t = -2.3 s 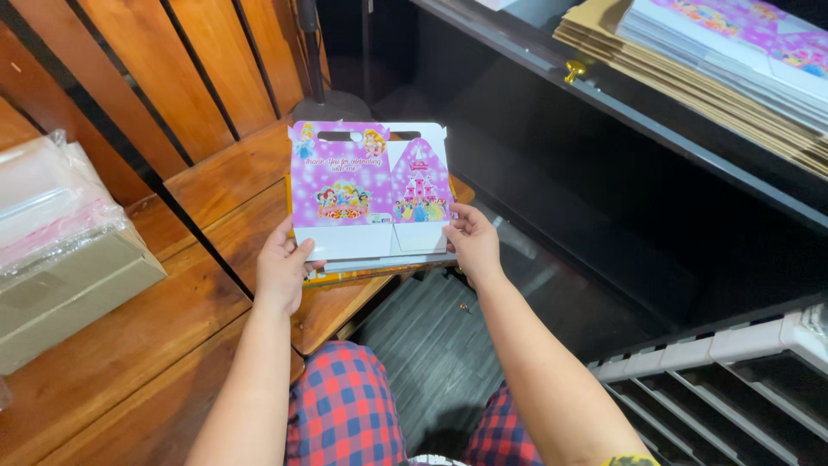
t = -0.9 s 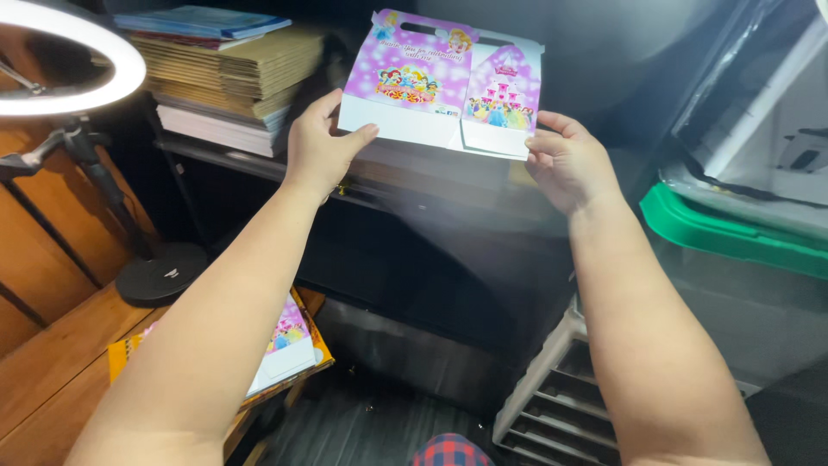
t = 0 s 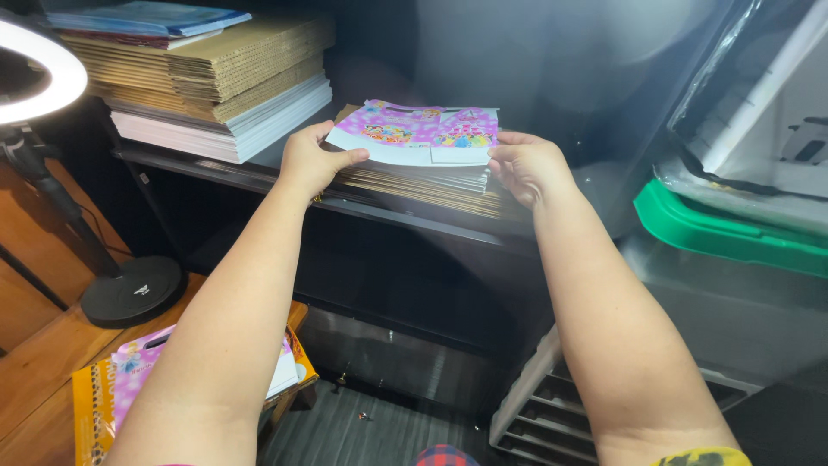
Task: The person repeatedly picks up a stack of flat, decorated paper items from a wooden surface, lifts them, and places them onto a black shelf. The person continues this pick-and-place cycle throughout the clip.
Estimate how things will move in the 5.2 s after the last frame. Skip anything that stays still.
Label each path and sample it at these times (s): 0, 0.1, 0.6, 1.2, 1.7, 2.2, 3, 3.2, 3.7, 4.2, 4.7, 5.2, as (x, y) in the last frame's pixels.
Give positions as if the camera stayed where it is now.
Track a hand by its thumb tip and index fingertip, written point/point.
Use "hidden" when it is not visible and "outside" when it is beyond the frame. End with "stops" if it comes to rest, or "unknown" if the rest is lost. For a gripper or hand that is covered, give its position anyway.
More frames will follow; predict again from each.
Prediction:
flat pink princess gift box: (145, 365) (145, 365) (145, 365) (145, 365) (145, 365) (145, 365) (130, 393) (134, 393) (128, 395) (128, 392) (127, 390) (130, 384)
left hand: (372, 154)/(332, 123) (377, 157)/(336, 124) (373, 157)/(338, 134) (368, 158)/(341, 137) (294, 234)/(284, 222) (112, 410)/(102, 403) (140, 429)/(108, 414) (142, 427)/(112, 414) (136, 429)/(108, 415) (130, 426)/(106, 408) (136, 419)/(106, 399) (138, 418)/(109, 400)
right hand: (486, 156)/(498, 137) (486, 158)/(499, 139) (489, 166)/(497, 150) (488, 171)/(496, 158) (441, 170)/(441, 155) (304, 320)/(302, 308) (277, 369)/(289, 342) (280, 366)/(290, 342) (280, 366)/(286, 344) (278, 371)/(287, 345) (279, 368)/(286, 342) (277, 358)/(288, 333)

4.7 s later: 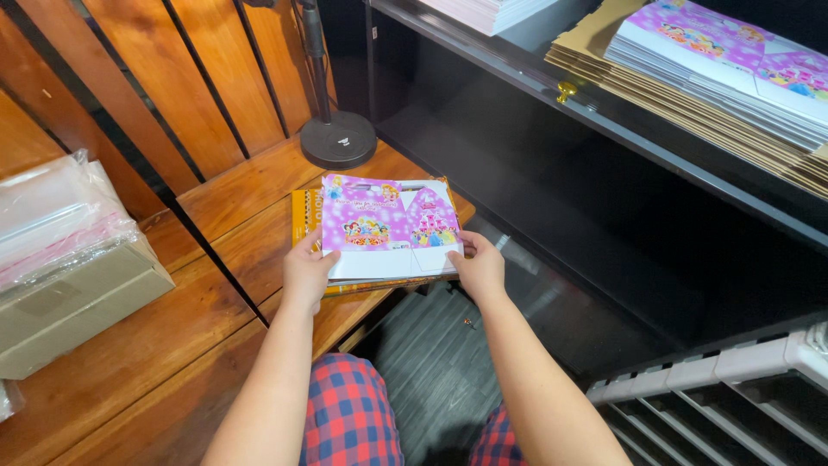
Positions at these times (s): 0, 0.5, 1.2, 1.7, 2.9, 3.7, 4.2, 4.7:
flat pink princess gift box: (389, 228) (391, 224) (393, 228) (396, 221) (741, 3) (785, 10) (771, 30) (760, 38)
left hand: (339, 251)/(318, 226) (337, 250)/(318, 227) (337, 253)/(318, 231) (339, 251)/(319, 226) (605, 53)/outside (675, 39)/outside (660, 50)/outside (657, 53)/(632, 13)
right hand: (450, 255)/(460, 235) (452, 247)/(465, 228) (456, 245)/(460, 233) (459, 242)/(464, 227) outside outside outside outside

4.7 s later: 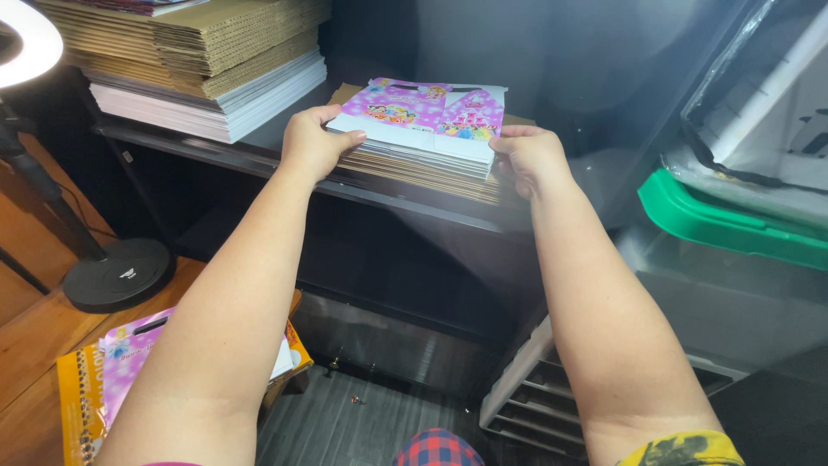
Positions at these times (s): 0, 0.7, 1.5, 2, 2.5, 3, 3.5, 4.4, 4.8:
flat pink princess gift box: (129, 355) (129, 355) (129, 355) (129, 355) (86, 408) (75, 411) (64, 413) (65, 408) (51, 401)
left hand: (364, 137)/(337, 110) (365, 141)/(339, 119) (157, 344)/(124, 329) (90, 426)/(70, 420) (129, 409)/(102, 402) (129, 418)/(103, 406) (124, 420)/(97, 408) (124, 406)/(96, 391) (123, 403)/(93, 387)
right hand: (484, 145)/(494, 136) (486, 153)/(498, 144) (387, 243)/(389, 228) (290, 345)/(291, 329) (274, 351)/(284, 325) (278, 350)/(287, 326) (274, 354)/(285, 328) (276, 352)/(289, 325) (270, 347)/(281, 326)

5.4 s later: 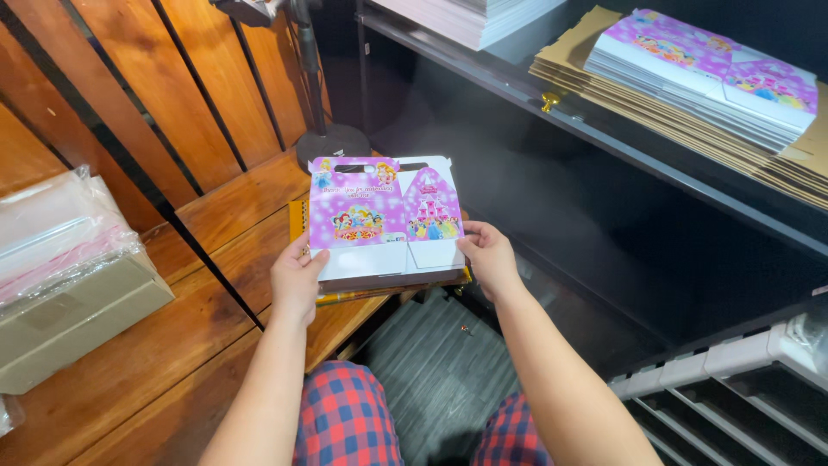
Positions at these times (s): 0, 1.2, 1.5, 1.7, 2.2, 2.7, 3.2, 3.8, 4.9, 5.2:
flat pink princess gift box: (386, 219) (688, 20) (731, 10) (743, 11) (722, 31) (713, 49) (708, 57) (700, 62) stops
left hand: (327, 250)/(310, 230) (573, 83)/(533, 17) (634, 43)/outside (652, 40)/outside (641, 47)/(611, 13) (634, 58)/(609, 30) (631, 65)/(608, 36) (629, 71)/(603, 44) (336, 229)/(323, 215) (322, 261)/(307, 250)
right hand: (455, 242)/(458, 222) (813, 107)/outside outside outside (815, 81)/outside (798, 98)/(815, 92) (792, 112)/(806, 106) (787, 117)/(804, 114) (559, 205)/(561, 194) (466, 257)/(470, 244)

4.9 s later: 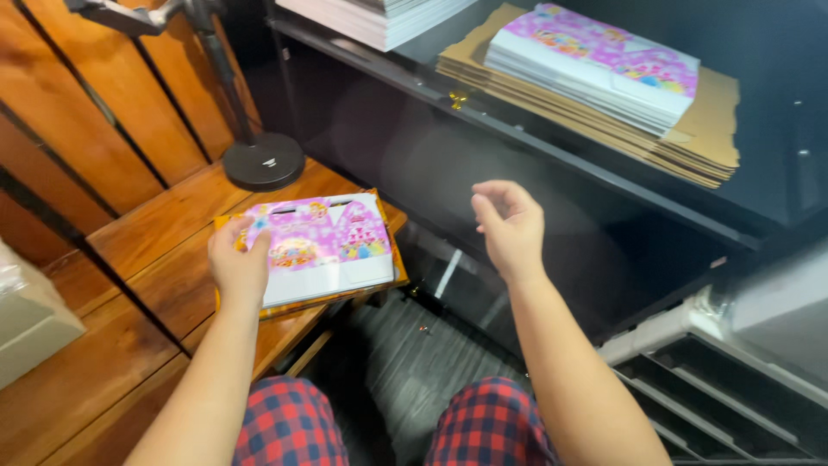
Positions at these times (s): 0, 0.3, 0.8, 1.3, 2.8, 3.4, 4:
flat pink princess gift box: (320, 249) (320, 249) (275, 251) (271, 251) (284, 236) (292, 225) (292, 185)
left hand: (266, 236)/(251, 222) (258, 270)/(242, 260) (272, 283)/(249, 263) (268, 283)/(249, 264) (261, 266)/(242, 245) (263, 262)/(241, 238) (248, 226)/(224, 198)
right hand: (477, 197)/(479, 186) (403, 255)/(407, 241) (376, 265)/(391, 246) (380, 268)/(393, 245) (377, 264)/(395, 242) (390, 248)/(395, 233) (415, 219)/(419, 194)

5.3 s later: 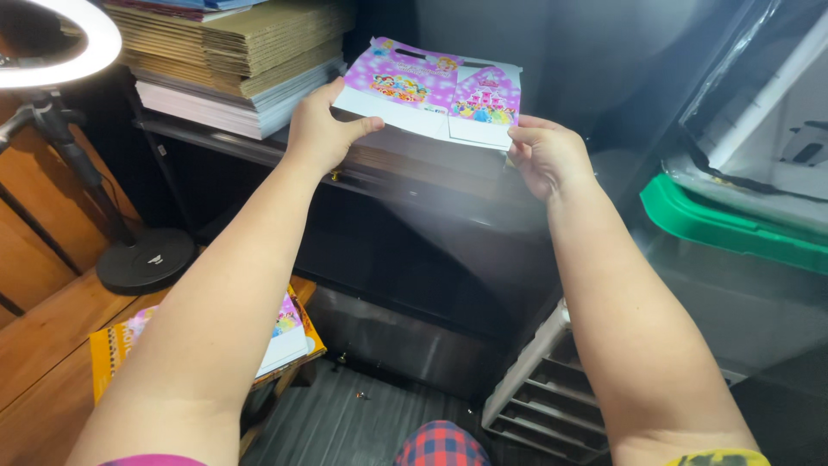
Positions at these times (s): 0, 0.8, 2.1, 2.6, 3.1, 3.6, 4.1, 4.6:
flat pink princess gift box: (433, 95) (439, 116) (436, 123) stops
flat pink princess gift box: (281, 330) (281, 330) (281, 330) (281, 330) (281, 330) (199, 342) (191, 347) (186, 346)
left hand: (382, 124)/(362, 86) (397, 140)/(364, 104) (388, 141)/(357, 115) (264, 224)/(242, 203) (132, 380)/(113, 372) (153, 390)/(128, 377) (155, 393)/(128, 379) (144, 394)/(124, 379)
right hand: (511, 133)/(511, 122) (496, 147)/(509, 132) (502, 150)/(515, 142) (479, 146)/(481, 134) (313, 298)/(313, 286) (289, 336)/(303, 312) (285, 342)/(296, 315) (284, 345)/(294, 321)

